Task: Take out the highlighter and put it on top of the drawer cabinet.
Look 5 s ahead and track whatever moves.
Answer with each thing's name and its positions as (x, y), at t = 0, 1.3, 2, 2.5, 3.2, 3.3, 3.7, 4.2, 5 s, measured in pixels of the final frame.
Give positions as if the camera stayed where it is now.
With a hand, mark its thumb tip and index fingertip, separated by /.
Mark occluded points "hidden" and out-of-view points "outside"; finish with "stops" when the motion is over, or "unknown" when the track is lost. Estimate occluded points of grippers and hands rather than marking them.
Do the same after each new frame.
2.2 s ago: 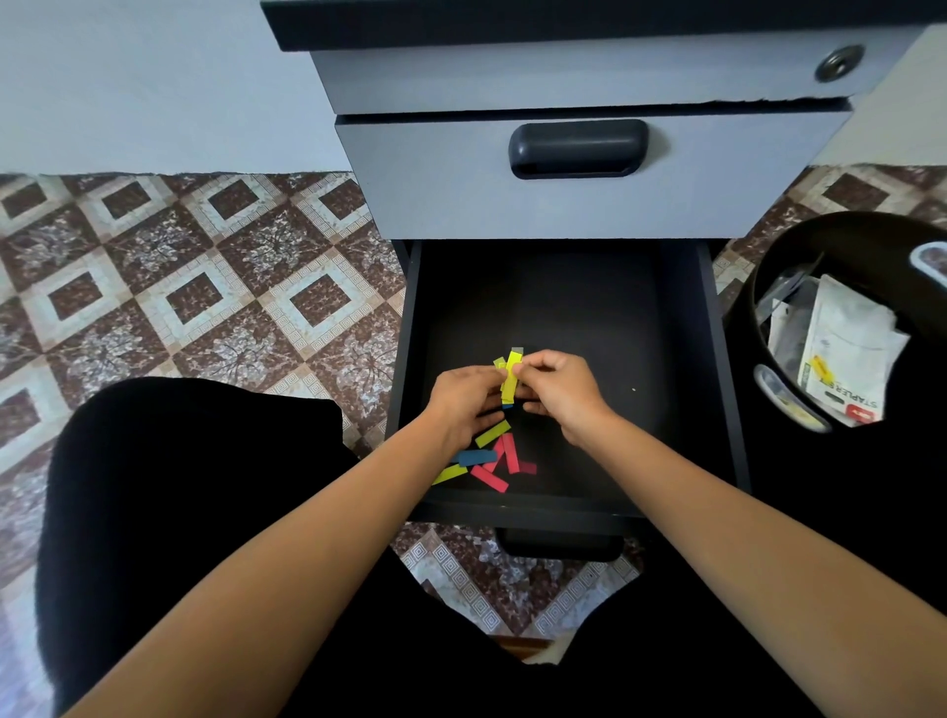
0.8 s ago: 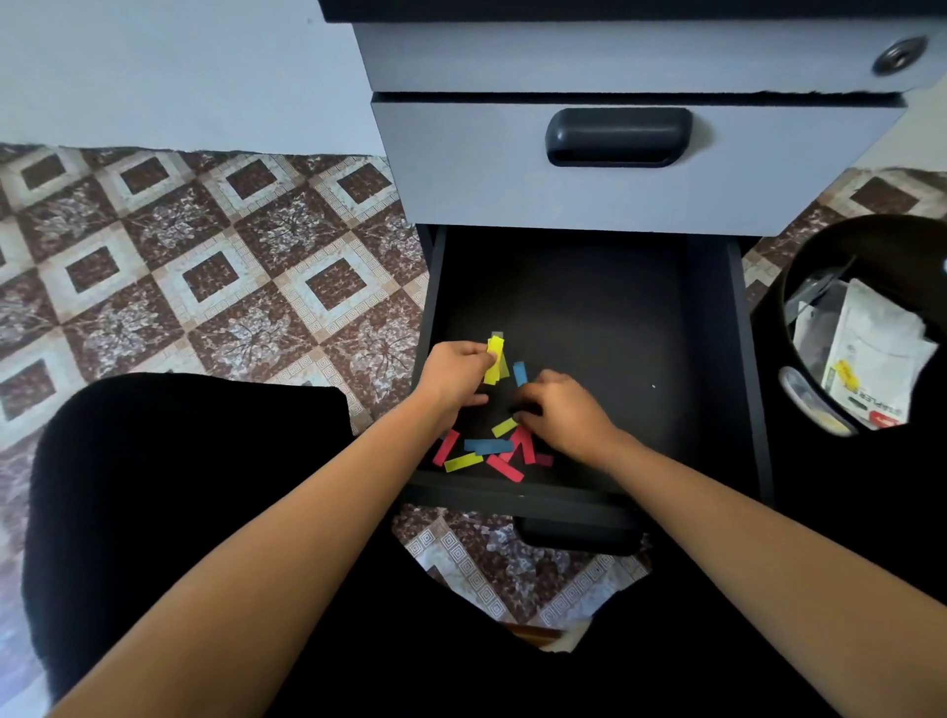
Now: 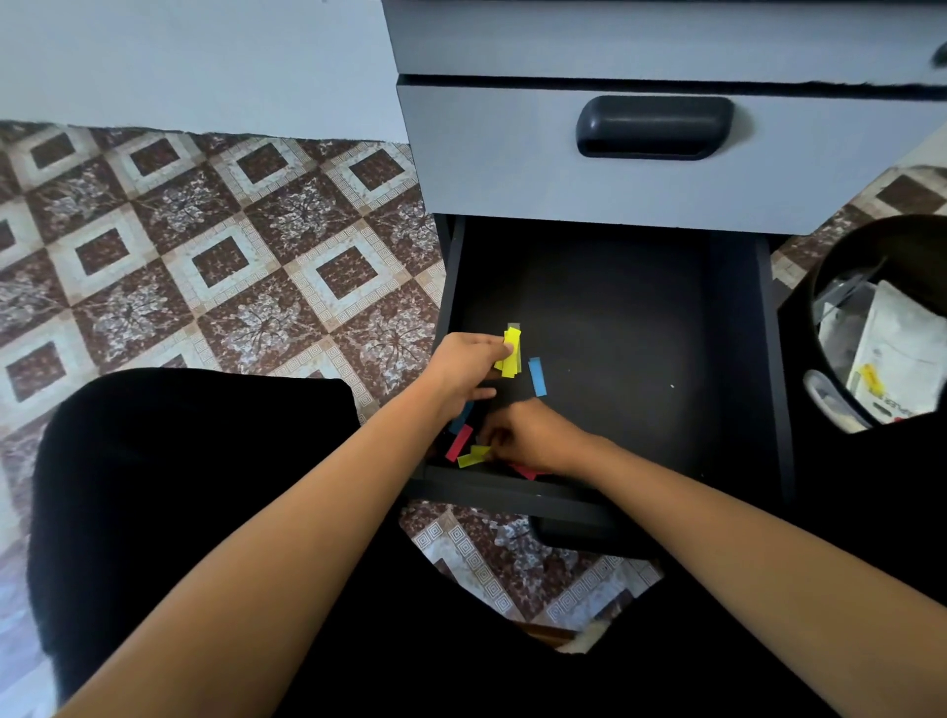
yellow sticky note strips: (511, 351) (518, 351) (563, 369) (570, 365) (563, 368) (557, 363) (559, 369) (568, 373) (572, 390)
left hand: (509, 347)/(514, 344) (518, 350)/(525, 346) (562, 369)/(570, 369) (564, 377)/(574, 365) (556, 378)/(566, 372) (555, 381)/(567, 375) (547, 362)/(551, 351) (569, 375)/(571, 364) (564, 395)/(565, 385)
right hand: (494, 449)/(482, 441) (551, 385)/(554, 378) (570, 368)/(564, 355) (579, 361)/(572, 354) (566, 369)/(559, 357) (566, 371)/(561, 352) (572, 368)/(560, 351) (586, 365)/(571, 355) (575, 400)/(563, 385)

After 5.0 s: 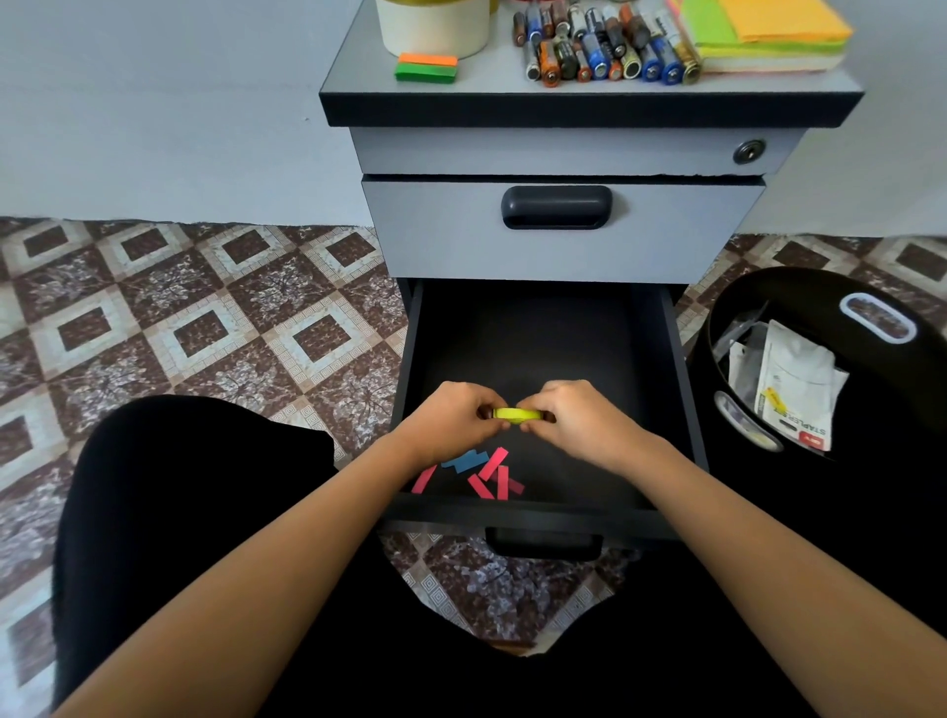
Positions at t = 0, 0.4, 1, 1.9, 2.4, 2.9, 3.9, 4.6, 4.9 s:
yellow sticky note strips: (516, 415) (518, 405) (520, 395) (519, 401) (509, 379) (489, 261) (485, 40) (482, 62) (476, 61)
left hand: (509, 419)/(511, 412) (508, 413)/(514, 405) (495, 393)/(509, 390) (498, 393)/(508, 396) (488, 370)/(497, 371) (467, 249)/(470, 250) (466, 20)/outside (483, 42)/(479, 27) (482, 44)/(477, 31)
right hand: (518, 422)/(509, 412) (518, 414)/(510, 407) (517, 406)/(507, 393) (515, 405)/(511, 385) (521, 375)/(514, 371) (505, 256)/(497, 252) (504, 15)/(499, 23) (503, 34)/(495, 47) (492, 47)/(492, 43)

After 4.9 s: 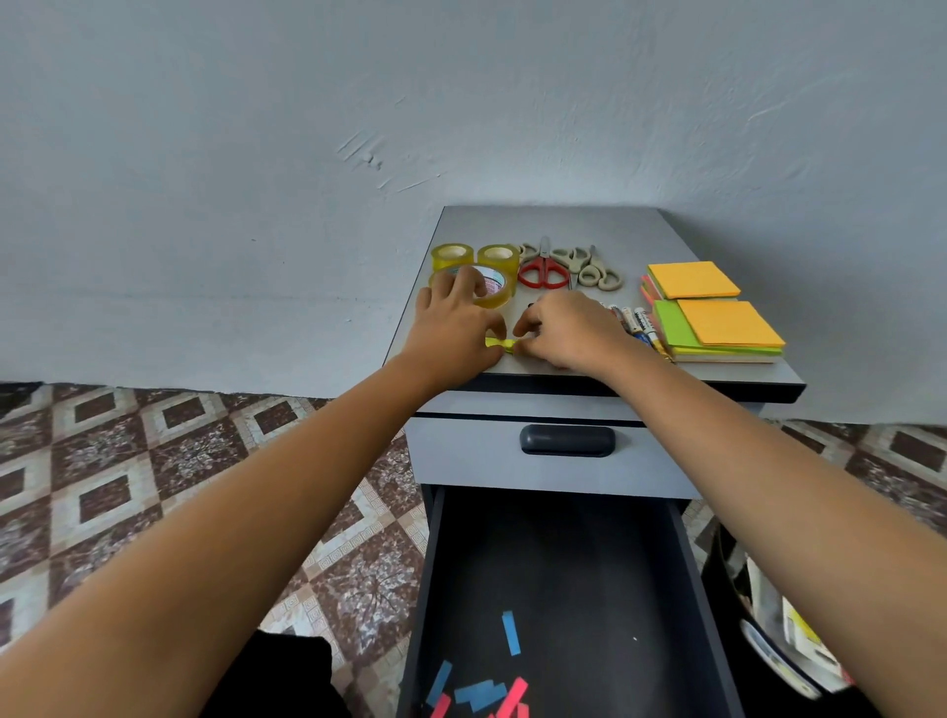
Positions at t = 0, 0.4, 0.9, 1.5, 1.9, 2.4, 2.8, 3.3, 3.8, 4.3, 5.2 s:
blue sticky note strips: (481, 694) (481, 694) (481, 694) (481, 694) (481, 694) (496, 687) (487, 689) (474, 604) (452, 586) (454, 588) (532, 613)
left hand: (507, 338)/(502, 324) (507, 336)/(502, 325) (498, 337)/(499, 313) (515, 581)/(518, 544) (496, 658)/(499, 633) (483, 678)/(478, 655) (480, 686)/(475, 679) (478, 601)/(475, 598) (455, 582)/(451, 578) (458, 583)/(454, 580) (530, 611)/(528, 600)
right hand: (514, 338)/(513, 330) (526, 340)/(520, 336) (533, 333)/(528, 316) (549, 546)/(537, 521) (540, 664)/(529, 641) (525, 663)/(515, 640) (511, 632)/(521, 621) (515, 640)/(509, 632) (447, 672)/(429, 659) (455, 665)/(451, 667) (549, 621)/(542, 607)

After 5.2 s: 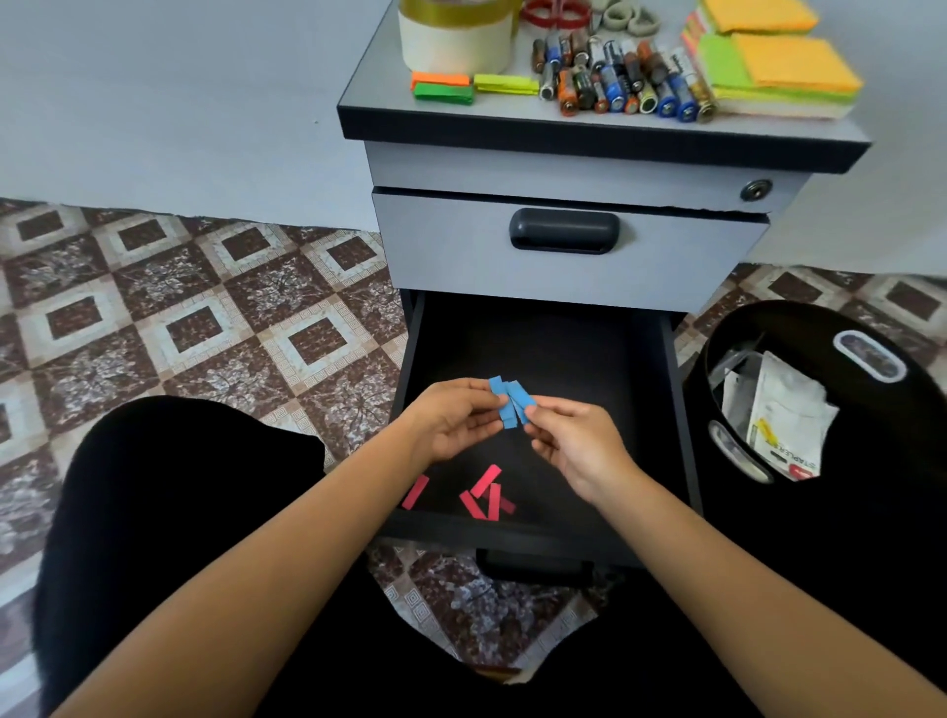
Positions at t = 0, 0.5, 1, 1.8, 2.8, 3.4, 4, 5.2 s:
blue sticky note strips: (511, 401) (510, 402) (500, 398) (507, 411) (517, 425) (516, 420) (512, 400) (512, 396)
left hand: (508, 401)/(507, 390) (514, 405)/(511, 394) (508, 408)/(503, 397) (492, 390)/(500, 379) (503, 426)/(508, 411) (504, 427)/(506, 406) (502, 404)/(505, 389) (505, 397)/(506, 367)
right hand: (527, 409)/(521, 398) (522, 404)/(515, 393) (513, 404)/(499, 392) (513, 415)/(503, 404) (526, 418)/(515, 414) (520, 424)/(515, 407) (534, 394)/(521, 387) (524, 397)/(525, 364)

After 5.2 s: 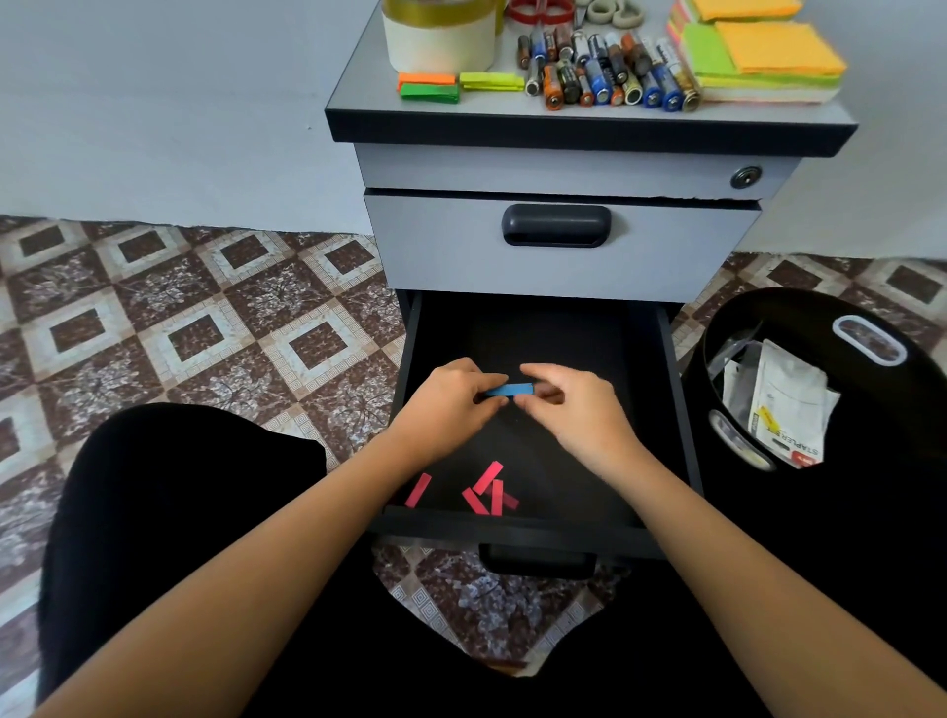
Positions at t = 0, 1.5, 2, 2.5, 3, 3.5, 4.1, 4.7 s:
blue sticky note strips: (509, 391) (511, 127) (495, 104) (495, 106) (495, 97) stops
left hand: (502, 392)/(503, 363) (485, 125)/(488, 112) (472, 104)/(467, 92) (477, 93)/(473, 86) (479, 75)/(476, 69) (466, 172)/(464, 151) (491, 426)/(496, 419) (472, 488)/(459, 480)
right hand: (521, 391)/(521, 359) (522, 121)/(517, 97) (500, 94)/(502, 74) (505, 96)/(505, 79) (507, 83)/(508, 75) (532, 173)/(527, 157) (514, 435)/(508, 419) (493, 471)/(484, 458)

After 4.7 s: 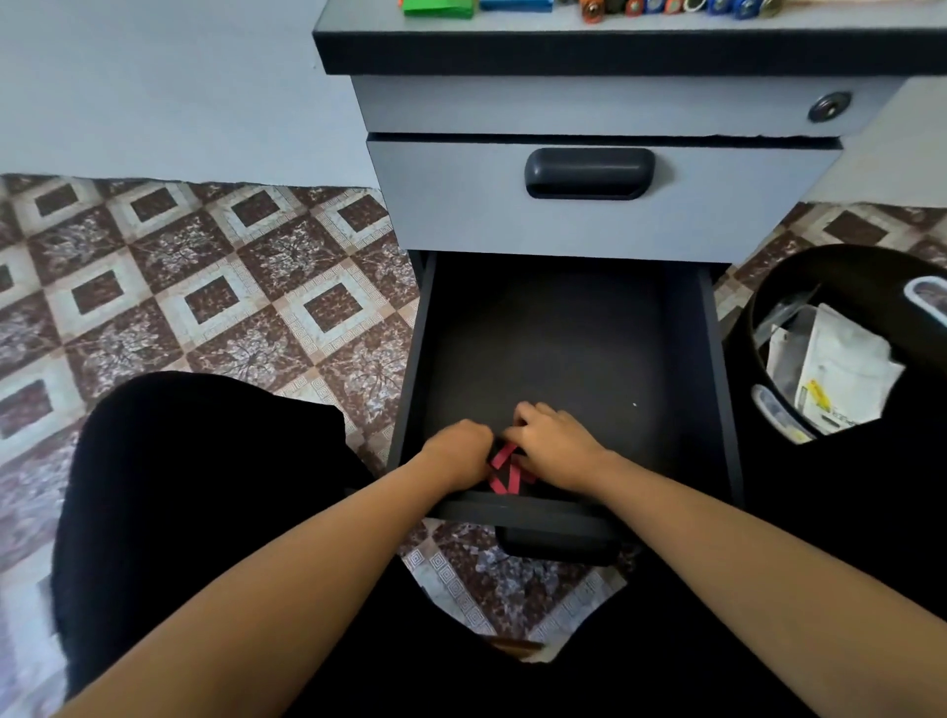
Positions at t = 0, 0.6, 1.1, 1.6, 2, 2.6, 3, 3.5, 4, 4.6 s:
pink sticky note strips: (506, 469) (518, 457) (518, 468) (522, 470) (520, 472) (527, 470) (527, 470) (528, 470) (533, 453) (539, 436)
left hand: (489, 463)/(476, 453) (479, 447)/(476, 446) (482, 426)/(491, 428) (467, 428)/(483, 418) (450, 429)/(469, 406) (479, 434)/(471, 411) (479, 430)/(502, 411) (482, 436)/(481, 416) (481, 442)/(475, 421) (472, 423)/(467, 421)
right hand: (511, 446)/(502, 431) (533, 440)/(532, 440) (533, 456)/(523, 453) (529, 460)/(521, 452) (526, 457)/(508, 450) (534, 464)/(525, 455) (532, 462)/(522, 454) (533, 461)/(523, 456) (527, 454)/(536, 455) (542, 445)/(540, 441)

